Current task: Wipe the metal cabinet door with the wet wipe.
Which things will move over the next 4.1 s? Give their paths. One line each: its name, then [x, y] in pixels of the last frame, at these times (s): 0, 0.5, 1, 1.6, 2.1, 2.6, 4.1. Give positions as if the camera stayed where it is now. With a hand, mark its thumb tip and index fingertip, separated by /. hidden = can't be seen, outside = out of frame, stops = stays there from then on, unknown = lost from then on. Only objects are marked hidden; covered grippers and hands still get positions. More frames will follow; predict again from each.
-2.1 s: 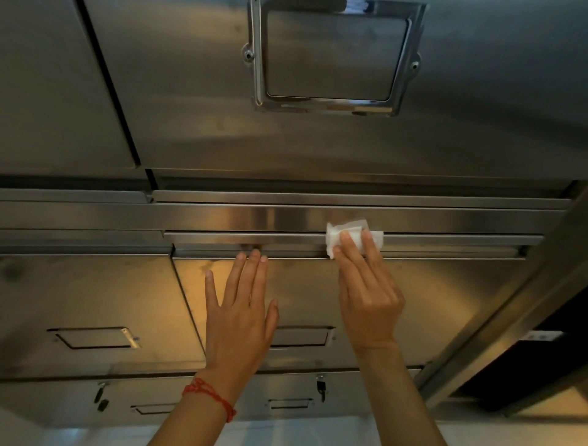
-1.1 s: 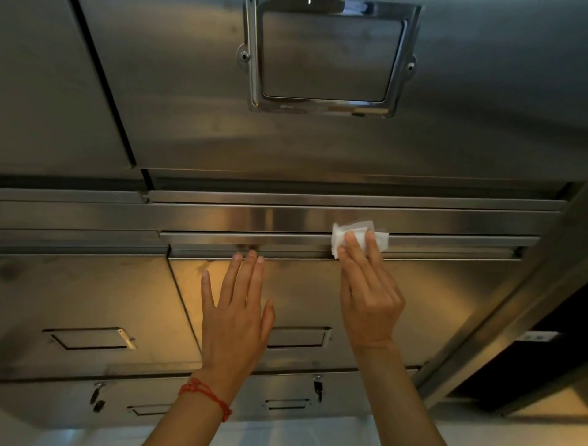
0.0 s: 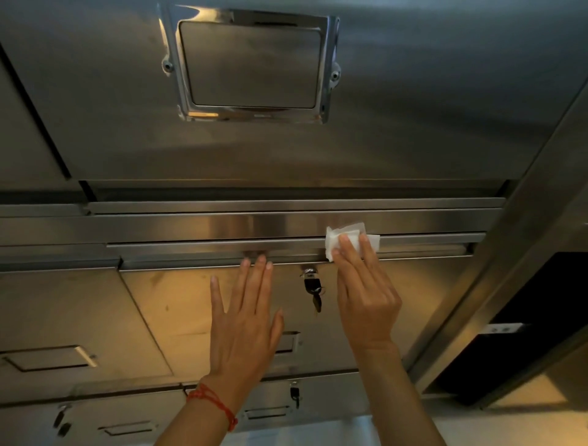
white wet wipe: [351, 242] [362, 241] [359, 241] [374, 241] [387, 240] [399, 240] [394, 248]
right hand: [335, 262]/[338, 246] [347, 260]/[350, 245] [344, 259]/[346, 245] [358, 258]/[361, 245] [371, 258]/[376, 246] [381, 258]/[388, 241] [378, 265]/[381, 248]

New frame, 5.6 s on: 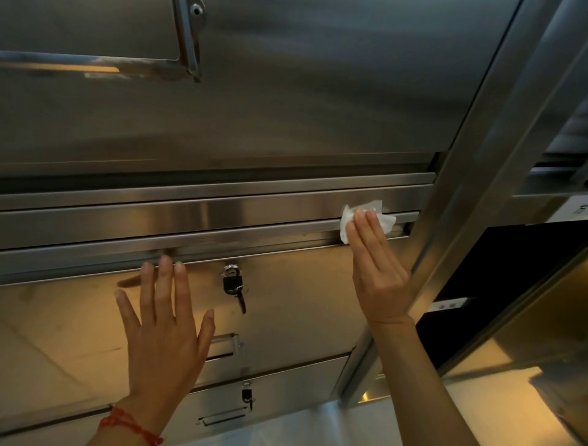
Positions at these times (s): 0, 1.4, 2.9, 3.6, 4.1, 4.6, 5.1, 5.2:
white wet wipe: [366, 221] [359, 225] [266, 234] [164, 245] [115, 250] [142, 249] [127, 252] [115, 255]
left hand: [213, 302]/[178, 259] [211, 303]/[179, 259] [203, 313]/[179, 263] [146, 322]/[119, 269] [123, 324]/[91, 274] [125, 336]/[92, 278] [106, 362]/[81, 290] [97, 365]/[71, 291]
right hand: [358, 236]/[356, 219] [346, 243]/[349, 223] [249, 254]/[254, 233] [151, 266]/[158, 243] [97, 272]/[112, 249] [127, 270]/[141, 246] [115, 276]/[118, 250] [103, 279]/[105, 254]

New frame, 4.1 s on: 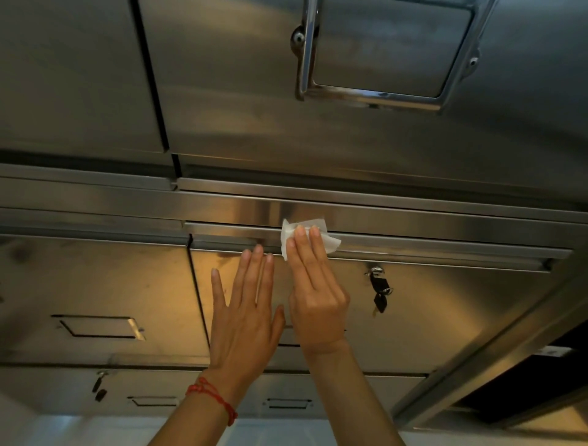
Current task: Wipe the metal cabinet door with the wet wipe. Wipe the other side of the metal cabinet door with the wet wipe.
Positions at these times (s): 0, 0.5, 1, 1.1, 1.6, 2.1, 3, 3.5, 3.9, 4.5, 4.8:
white wet wipe: [309, 238] [330, 241] [325, 242] [322, 243] [313, 237] [376, 176] hidden hidden hidden hidden hidden
left hand: [282, 300]/[265, 253] [276, 309]/[264, 256] [269, 328]/[261, 265] [266, 329]/[257, 264] [241, 301]/[238, 247] [271, 229]/[269, 153] unknown
right hand: [301, 254]/[298, 237] [326, 257]/[320, 238] [315, 260]/[315, 239] [312, 261]/[312, 241] [303, 267]/[298, 237] [363, 255]/[350, 179] unknown

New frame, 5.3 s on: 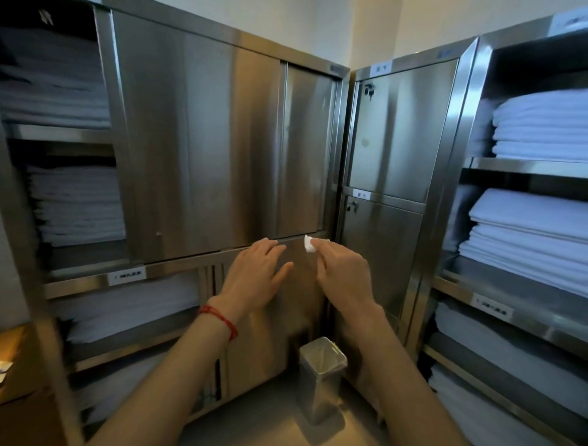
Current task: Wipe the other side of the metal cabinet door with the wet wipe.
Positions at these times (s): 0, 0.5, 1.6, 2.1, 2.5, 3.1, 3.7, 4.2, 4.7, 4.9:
white wet wipe: [311, 244] [337, 223] [348, 188] [350, 189] [342, 190] [340, 198] [340, 201] stops
left hand: [290, 260]/[284, 240] [320, 235]/[316, 222] [339, 197]/[337, 190] [341, 195]/[340, 189] [334, 195]/[334, 188] [327, 215]/[328, 200] stops
right hand: [319, 255]/[313, 242] [339, 229]/[338, 220] [350, 194]/[348, 188] [351, 195]/[351, 189] [342, 199]/[341, 190] [336, 205]/[336, 197] [335, 208]/[336, 201] [335, 202]/[337, 200] [339, 210]/[339, 204] [338, 207]/[339, 203]

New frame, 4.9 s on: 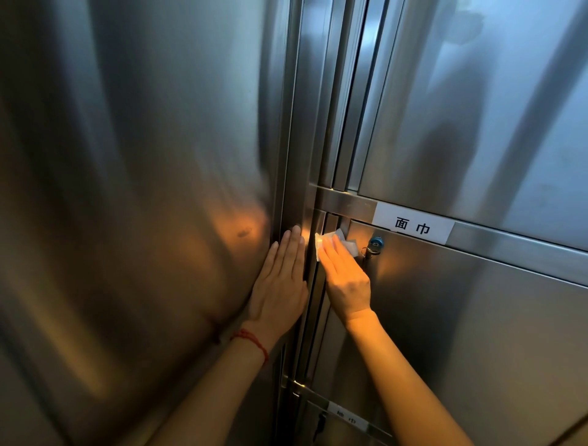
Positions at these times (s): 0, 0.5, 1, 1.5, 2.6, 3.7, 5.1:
white wet wipe: [335, 246] [334, 244] [333, 249] [330, 240] [331, 247] [330, 252] [328, 258]
left hand: [303, 277]/[298, 237] [306, 277]/[299, 235] [303, 279]/[301, 237] [302, 275]/[300, 234] [298, 271]/[295, 233] [299, 272]/[296, 233] [356, 346]/[337, 330]
right hand: [327, 259]/[324, 243] [322, 265]/[323, 243] [318, 270]/[322, 249] [325, 260]/[319, 245] [344, 274]/[325, 255] [346, 280]/[327, 259] [341, 276]/[328, 264]

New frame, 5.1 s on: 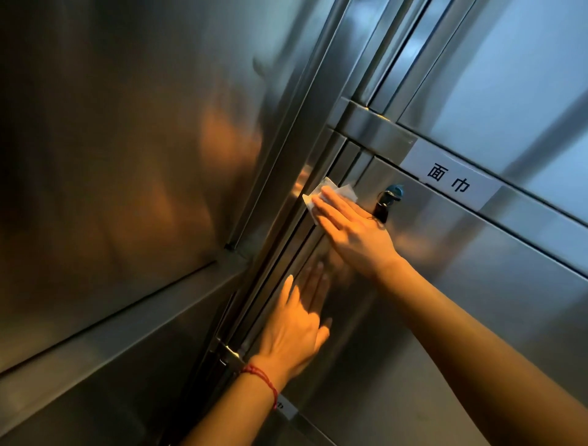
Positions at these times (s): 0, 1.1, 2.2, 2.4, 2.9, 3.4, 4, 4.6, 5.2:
white wet wipe: [328, 199] [323, 205] [316, 215] [313, 221] [310, 226] [302, 235] [304, 234] [302, 238] [292, 255]
left hand: [325, 313]/[305, 293] [344, 354]/[323, 304] [347, 327]/[326, 287] [349, 326]/[328, 287] [347, 323]/[324, 292] [343, 327]/[317, 297] [341, 327]/[317, 296] [340, 333]/[314, 302] [332, 342]/[305, 312]
right hand: [335, 225]/[324, 208] [334, 234]/[318, 214] [333, 242]/[317, 225] [326, 246]/[313, 232] [325, 245]/[308, 235] [318, 262]/[299, 250] [318, 258]/[300, 248] [320, 260]/[302, 251] [301, 279]/[288, 273]

